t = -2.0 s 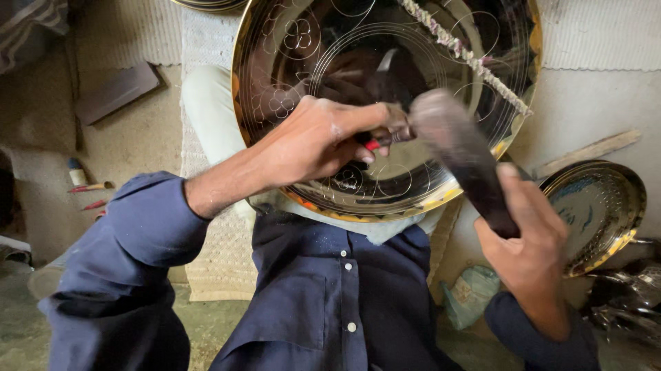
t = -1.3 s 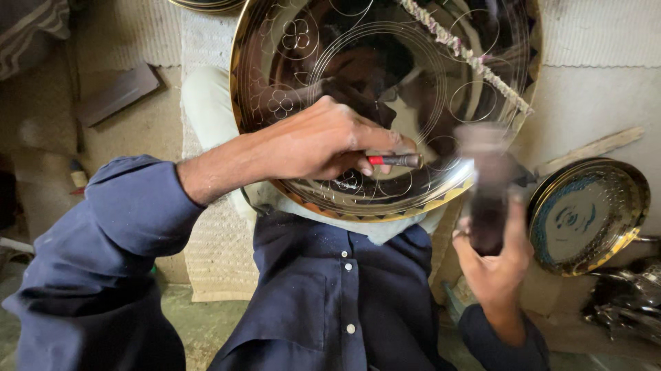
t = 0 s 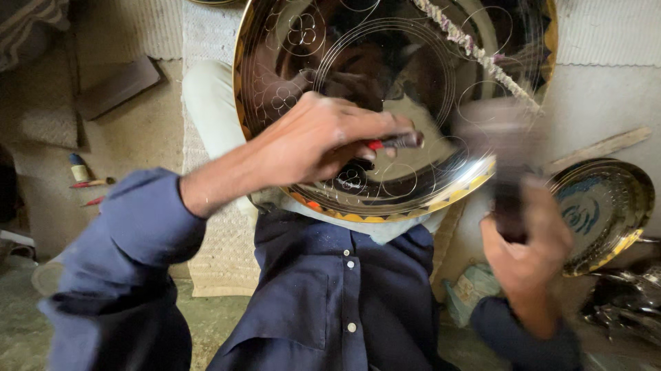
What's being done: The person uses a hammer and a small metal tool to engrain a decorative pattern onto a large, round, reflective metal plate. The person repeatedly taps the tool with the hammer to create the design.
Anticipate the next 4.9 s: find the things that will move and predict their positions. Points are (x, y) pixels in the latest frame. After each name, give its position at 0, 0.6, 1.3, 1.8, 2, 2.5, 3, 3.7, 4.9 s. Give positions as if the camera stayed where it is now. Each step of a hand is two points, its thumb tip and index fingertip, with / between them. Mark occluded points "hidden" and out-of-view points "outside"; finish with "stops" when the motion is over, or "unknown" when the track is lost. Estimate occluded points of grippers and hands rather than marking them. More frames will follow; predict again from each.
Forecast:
large round reflective metal plate: (395, 68) (395, 68) (395, 68) (395, 68) (385, 71) (393, 68) (410, 63) (384, 72) (378, 74)
dark wooden mallet stick: (506, 167) (452, 81) (433, 121) (467, 227) (439, 233) (451, 256) stops
small metal chisel with red band: (393, 141) (350, 119) (344, 132) (183, 1) outside outside outside hidden hidden
left hand: (361, 144)/(409, 127) (347, 135)/(353, 94) (341, 142)/(342, 109) (192, 11)/outside outside outside outside outside unknown
right hand: (486, 212)/(518, 175) (506, 167)/(506, 99) (518, 181)/(522, 129) (453, 215)/(460, 203) (447, 229)/(451, 206) (505, 131)/(504, 145) (503, 136)/(494, 161) (491, 154)/(482, 174) (474, 165)/(473, 177)

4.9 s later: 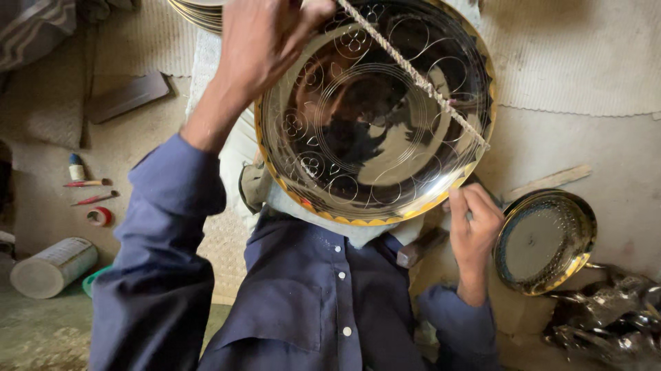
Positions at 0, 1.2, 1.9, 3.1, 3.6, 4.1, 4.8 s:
dark wooden mallet stick: (419, 247) (497, 254) (508, 224) (446, 203) (450, 159) (414, 150) (423, 148)
small metal chisel with red band: hidden (354, 164) (386, 184) (389, 195) (352, 171) (339, 171) (347, 168)
right hand: (455, 190)/(454, 201) (423, 232)/(442, 218) (440, 255)/(468, 236) (451, 245)/(468, 207) (464, 218)/(465, 165) (470, 196)/(442, 141) (479, 200)/(460, 149)

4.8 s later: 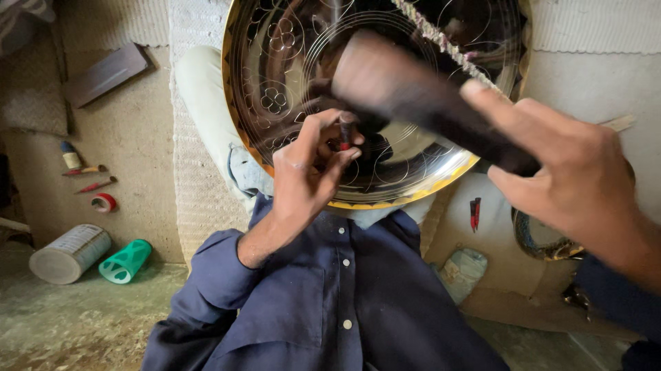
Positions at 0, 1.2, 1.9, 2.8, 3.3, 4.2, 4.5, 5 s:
dark wooden mallet stick: (434, 105) (454, 215) (510, 209) (557, 272) (490, 201) (432, 93) (427, 118) (489, 72)
small metal chisel with red band: (345, 135) (404, 199) (413, 134) (411, 180) (410, 170) (337, 127) (337, 138) (334, 131)
left hand: (352, 150)/(341, 113) (373, 194)/(433, 197) (394, 152)/(436, 117) (380, 174)/(440, 178) (373, 166)/(438, 161) (346, 136)/(333, 102) (348, 139)/(326, 110) (352, 140)/(327, 112)
right hand: (501, 163)/(480, 104) (440, 238)/(480, 226) (430, 212)/(454, 194) (467, 242)/(527, 242) (458, 227)/(500, 206) (511, 163)/(486, 77) (526, 166)/(470, 96) (526, 160)/(493, 84)

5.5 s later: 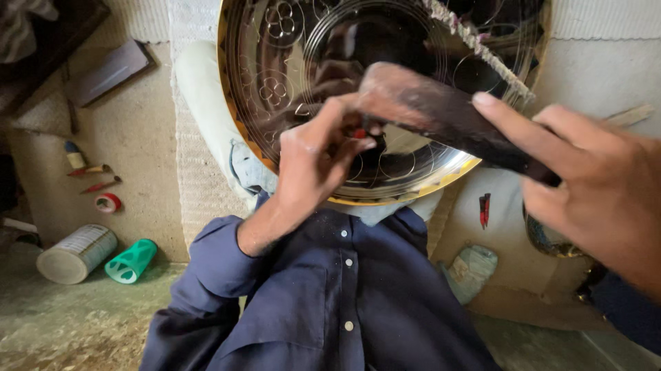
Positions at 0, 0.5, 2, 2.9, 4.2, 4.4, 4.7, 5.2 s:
dark wooden mallet stick: (454, 120) (515, 154) (466, 112) (513, 233) (492, 219) (518, 240) (458, 194) (483, 119)
small metal chisel with red band: (362, 129) (407, 150) (375, 130) (413, 195) (401, 177) (396, 182) (394, 168) (363, 124)
left hand: (367, 137)/(366, 101) (368, 157)/(422, 134) (367, 146)/(378, 113) (386, 194)/(439, 191) (370, 173)/(429, 171) (363, 175)/(424, 177) (355, 165)/(418, 156) (346, 142)/(370, 102)
right hand: (521, 173)/(503, 90) (479, 203)/(517, 151) (520, 169)/(507, 100) (453, 238)/(512, 224) (451, 233)/(510, 226) (454, 232)/(508, 226) (456, 225)/(491, 196) (497, 181)/(513, 121)

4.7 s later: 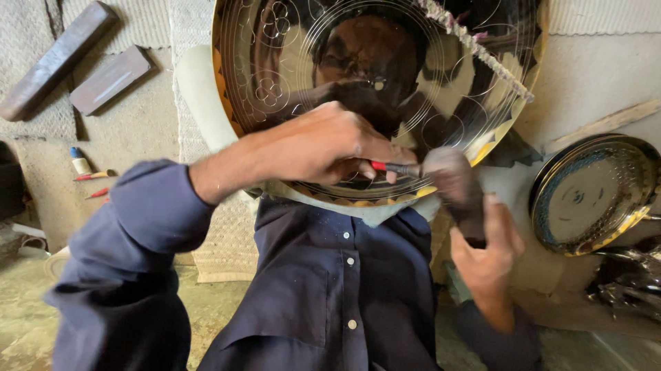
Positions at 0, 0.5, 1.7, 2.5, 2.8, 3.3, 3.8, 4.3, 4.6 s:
dark wooden mallet stick: (460, 194) (482, 117) (439, 62) (610, 142) (444, 101) (453, 144) (448, 203) (464, 199) (517, 150)
small metal chisel with red band: (393, 168) (361, 124) (310, 121) (333, 124) (340, 127) (374, 140) (384, 182) (360, 125) (360, 133)
left hand: (354, 166)/(417, 155) (344, 143)/(366, 102) (330, 136)/(306, 100) (337, 144)/(332, 98) (343, 148)/(342, 96) (353, 162)/(386, 116) (362, 193)/(412, 172) (353, 154)/(389, 116) (345, 152)/(373, 106)
right hand: (459, 225)/(493, 196) (498, 180)/(512, 119) (482, 157)/(498, 59) (510, 172)/(530, 163) (477, 178)/(471, 102) (473, 210)/(504, 143) (431, 239)/(471, 206) (433, 229)/(480, 202) (474, 207)/(538, 158)

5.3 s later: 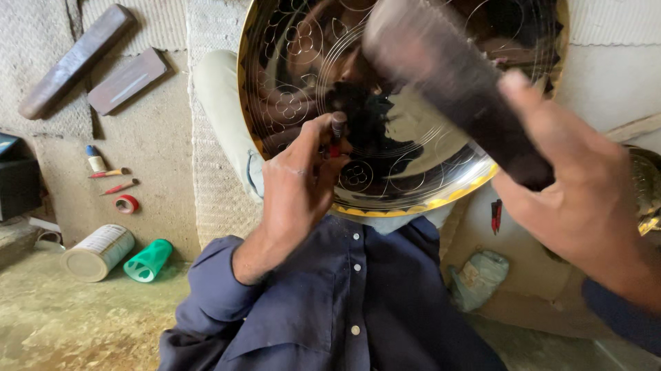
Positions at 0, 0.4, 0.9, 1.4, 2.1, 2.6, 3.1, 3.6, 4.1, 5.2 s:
dark wooden mallet stick: (460, 91) (419, 123) (442, 134) (488, 168) (489, 204) (497, 191) (448, 173) (424, 149) (461, 159) (423, 130)
small metal chisel with red band: (336, 137) (325, 147) (358, 143) (387, 166) (393, 189) (376, 158) (370, 149) (340, 139) (368, 147) (335, 146)
left hand: (342, 157)/(336, 116) (336, 157)/(319, 126) (355, 165)/(358, 124) (361, 183)/(403, 151) (369, 203)/(415, 183) (353, 179)/(391, 136) (351, 170)/(384, 123) (338, 158)/(341, 118) (359, 171)/(382, 125) (344, 160)/(327, 125)
right hand: (497, 167)/(495, 85) (498, 158)/(448, 97) (508, 187)/(476, 121) (469, 233)/(501, 169) (441, 247)/(486, 206) (454, 252)/(524, 195) (459, 228)/(497, 153) (468, 206)/(462, 125) (472, 221)/(500, 146) (488, 166)/(450, 114)

